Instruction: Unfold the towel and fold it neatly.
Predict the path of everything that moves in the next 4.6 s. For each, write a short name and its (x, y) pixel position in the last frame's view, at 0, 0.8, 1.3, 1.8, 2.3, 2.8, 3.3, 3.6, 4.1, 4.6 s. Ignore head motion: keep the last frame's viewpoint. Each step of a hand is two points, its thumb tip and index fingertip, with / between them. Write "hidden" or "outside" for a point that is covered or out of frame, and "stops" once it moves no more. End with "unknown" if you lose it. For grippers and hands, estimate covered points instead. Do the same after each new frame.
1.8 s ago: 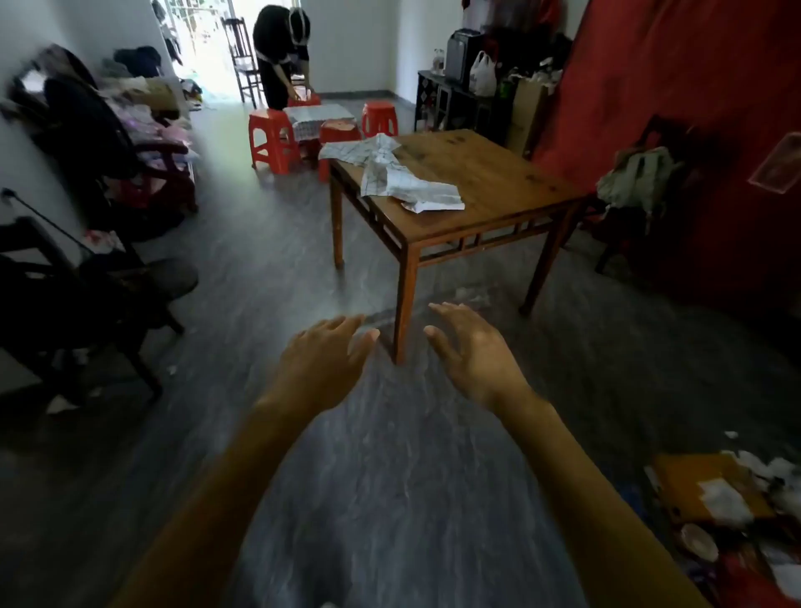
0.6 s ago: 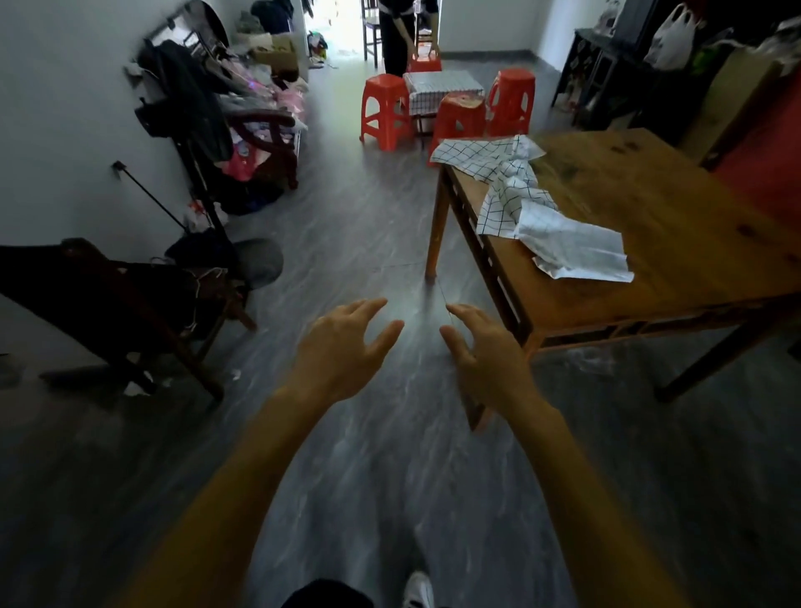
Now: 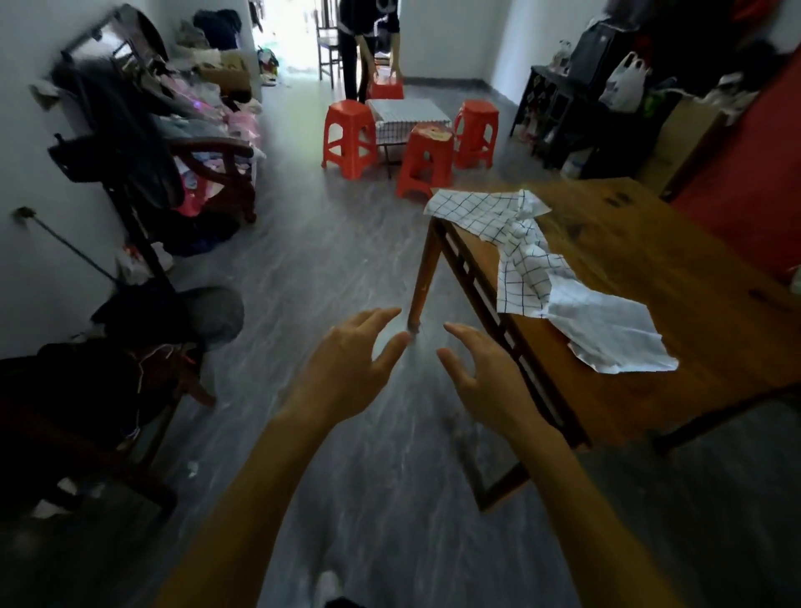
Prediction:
white grid-patterned towel: (609, 328) (609, 328) (609, 328) (609, 328) (611, 328) (610, 290) (658, 278) (659, 255) (713, 250) (715, 257)
left hand: (408, 333)/(397, 303) (508, 191)/(510, 183) (554, 208)/(562, 206) (558, 238)/(571, 239) (563, 259)/(577, 261) (624, 241)/(658, 226) (701, 198)/(697, 204) (727, 173)/(727, 182) (707, 157)/(697, 167) (733, 161)/(750, 161)
right hand: (437, 349)/(445, 323) (522, 210)/(530, 205) (566, 228)/(578, 230) (561, 259)/(579, 264) (553, 289)/(568, 289) (631, 249)/(630, 247) (728, 223)/(735, 224) (729, 196)/(765, 185) (796, 206)/outside outside

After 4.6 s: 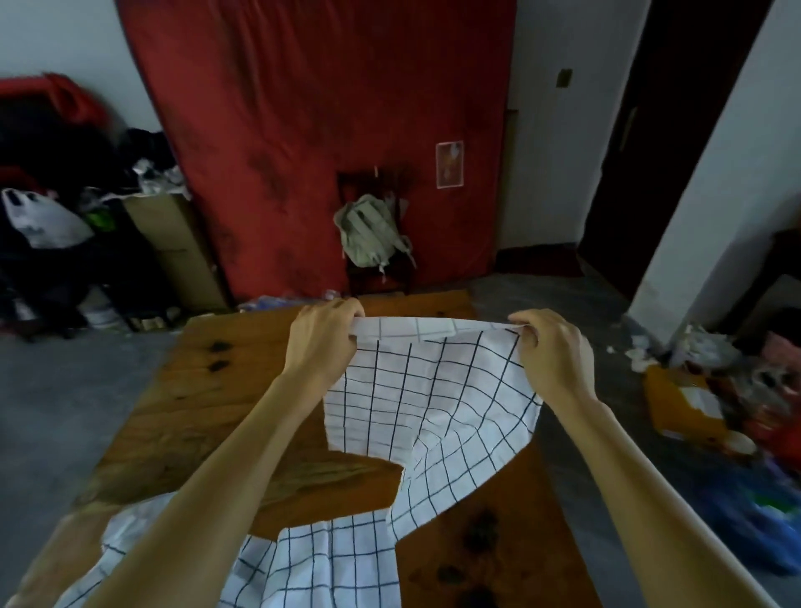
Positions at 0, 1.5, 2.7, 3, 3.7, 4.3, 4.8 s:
white grid-patterned towel: (428, 401) (451, 569) (428, 509) (421, 511) stops
left hand: (344, 333)/(360, 323) outside (361, 475)/(357, 475) (350, 463)/(349, 460) (422, 538)/(401, 506) (441, 592)/(434, 558) (444, 570)/(437, 559)
right hand: (530, 325)/(514, 313) outside (490, 463)/(501, 473) (466, 446)/(477, 455) (453, 548)/(454, 513) (476, 581)/(477, 540) (483, 569)/(477, 563)

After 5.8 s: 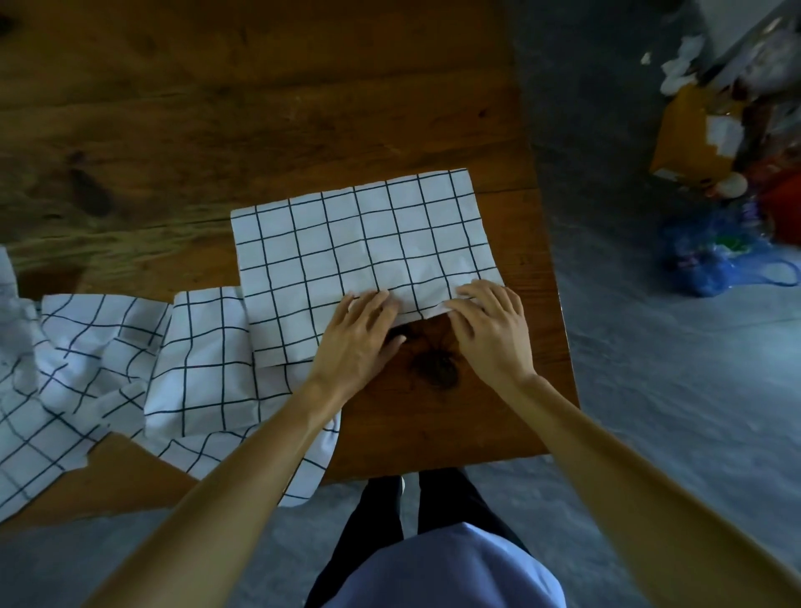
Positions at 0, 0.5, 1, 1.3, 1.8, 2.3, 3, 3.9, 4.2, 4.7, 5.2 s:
white grid-patterned towel: (364, 259) (364, 258) (377, 272) (375, 273) (379, 271) (379, 269) (380, 270) (382, 271) (382, 268) (375, 253) (373, 244)
left hand: (397, 330)/(391, 301) (355, 337)/(383, 290) (382, 317)/(371, 275) (326, 320)/(296, 283) (329, 300)/(299, 263) (355, 304)/(331, 266) (318, 313)/(288, 278) (373, 350)/(368, 348) (372, 339)/(368, 337) (360, 332)/(356, 312) (350, 202)/(346, 155)
right hand: (455, 309)/(450, 302) (477, 307)/(466, 297) (401, 309)/(393, 275) (417, 304)/(429, 259) (415, 277)/(426, 235) (404, 279)/(400, 244) (420, 271)/(421, 237) (419, 329)/(413, 301) (407, 345)/(406, 303) (416, 296)/(401, 273) (441, 197)/(386, 163)

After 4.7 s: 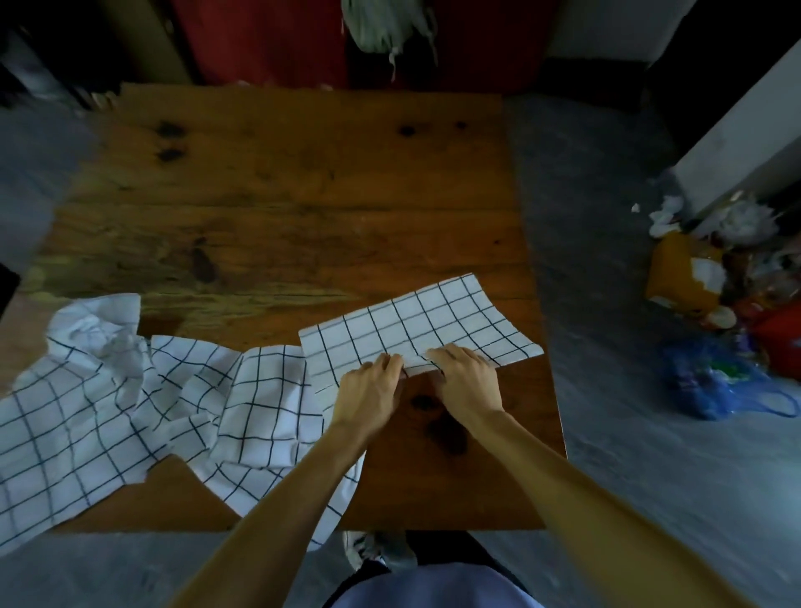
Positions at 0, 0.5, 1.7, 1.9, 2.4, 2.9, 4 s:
white grid-patterned towel: (411, 332) (414, 324) (407, 340) (407, 342) (429, 320) (446, 320) (424, 300)
left hand: (392, 392)/(392, 375) (408, 294)/(408, 266) (348, 265)/(343, 289) (348, 266)/(345, 286) (376, 279)/(376, 288) (372, 270)/(383, 271) (348, 272)/(344, 274)
right hand: (439, 369)/(429, 349) (465, 297)/(431, 273) (509, 302)/(488, 280) (491, 290)/(487, 262) (495, 268)/(486, 247) (523, 272)/(525, 238) (502, 263)/(495, 259)

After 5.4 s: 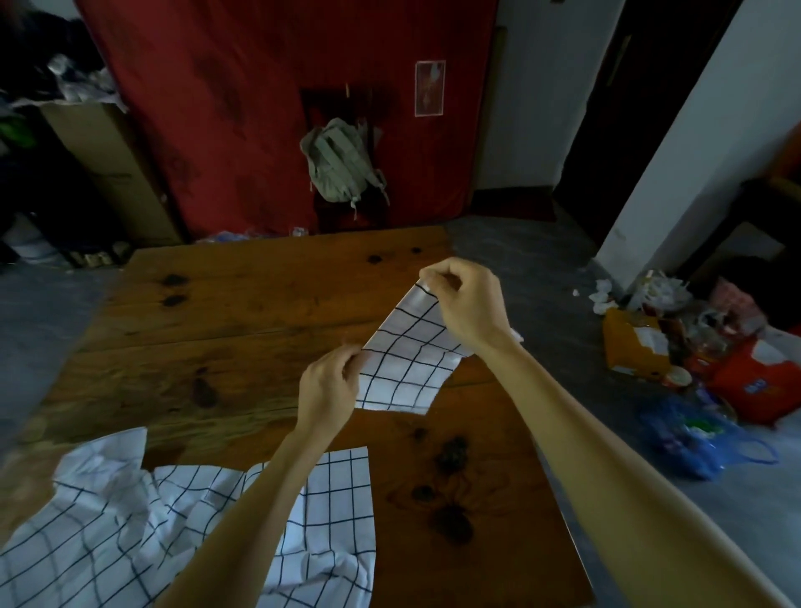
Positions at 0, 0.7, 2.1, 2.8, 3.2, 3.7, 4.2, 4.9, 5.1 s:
white grid-patterned towel: (411, 353) (400, 351) (393, 331) (403, 361) (409, 362) (397, 360) (413, 376) (426, 360) (418, 355)
left hand: (364, 360)/(362, 355) (386, 304)/(390, 316) (350, 296)/(357, 294) (389, 316)/(388, 337) (379, 340)/(368, 360) (374, 314)/(381, 329) (400, 315)/(409, 331) (390, 327)/(389, 340) (388, 328)/(389, 322)
right hand: (427, 271)/(420, 271) (424, 317)/(424, 298) (460, 289)/(457, 278) (392, 298)/(386, 292) (421, 284)/(417, 277) (417, 308)/(401, 340) (418, 324)/(412, 321) (450, 309)/(443, 303) (453, 310)/(444, 298)

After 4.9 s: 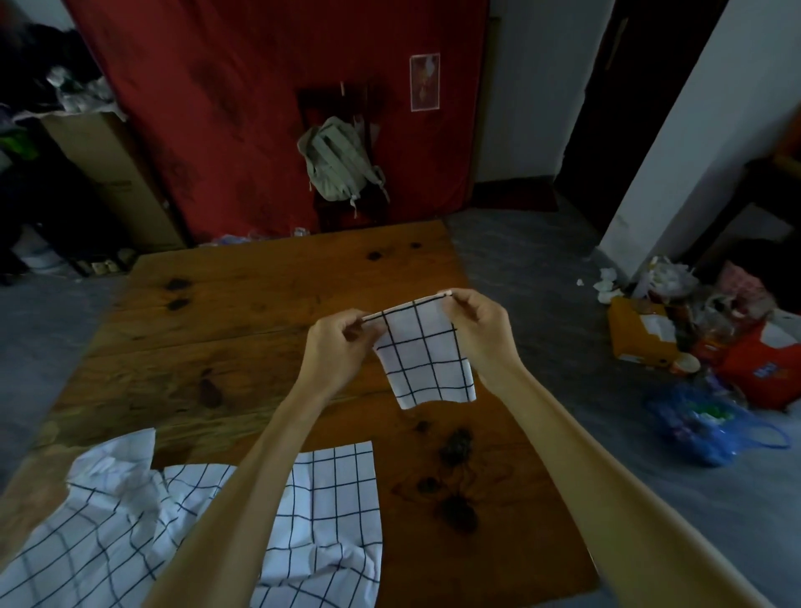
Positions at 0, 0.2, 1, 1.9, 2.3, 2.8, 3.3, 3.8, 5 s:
white grid-patterned towel: (423, 352) (414, 347) (406, 347) (414, 352) (411, 350) (389, 342) (404, 367) (393, 351) (369, 394)
left hand: (386, 321)/(385, 333) (384, 321)/(385, 315) (362, 309)/(365, 298) (411, 298)/(413, 292) (392, 278)/(397, 281) (362, 268)/(365, 267) (394, 290)/(399, 288) (366, 270)/(370, 264) (326, 376)/(323, 368)
right hand: (445, 301)/(438, 294) (448, 302)/(439, 290) (445, 300)/(440, 287) (427, 302)/(421, 293) (429, 309)/(421, 303) (442, 336)/(435, 329) (418, 315)/(408, 299) (447, 350)/(440, 341) (402, 365)/(391, 363)

